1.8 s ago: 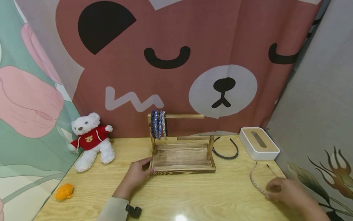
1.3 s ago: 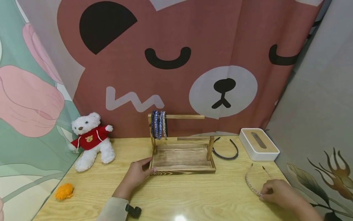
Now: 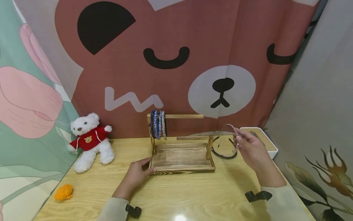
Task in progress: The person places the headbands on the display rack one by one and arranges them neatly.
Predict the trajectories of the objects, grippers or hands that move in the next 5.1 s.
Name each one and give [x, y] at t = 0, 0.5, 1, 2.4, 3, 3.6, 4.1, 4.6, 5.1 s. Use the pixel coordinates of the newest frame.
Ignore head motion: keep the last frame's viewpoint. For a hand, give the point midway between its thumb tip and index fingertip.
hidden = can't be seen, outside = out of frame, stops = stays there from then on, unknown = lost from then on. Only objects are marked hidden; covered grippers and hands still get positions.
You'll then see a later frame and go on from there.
pink beaded headband: [234, 131] [229, 110] [214, 112] [168, 124] [168, 126] [168, 126] [170, 123] stops
right hand: [237, 133] [231, 105] [217, 107] [169, 117] [170, 118] [170, 118] [184, 131] [225, 147] [231, 157]

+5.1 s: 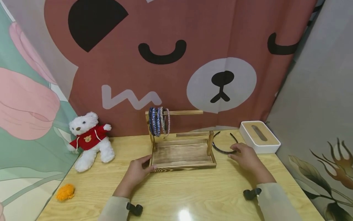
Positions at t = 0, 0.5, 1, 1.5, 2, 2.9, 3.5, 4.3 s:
dark toothed headband: [226, 152] [226, 151] [226, 153] [226, 141] [238, 135] [238, 113] [223, 109] [182, 109]
right hand: [232, 152] [233, 152] [233, 156] [234, 145] [240, 135] [242, 111] [227, 105] [187, 104]

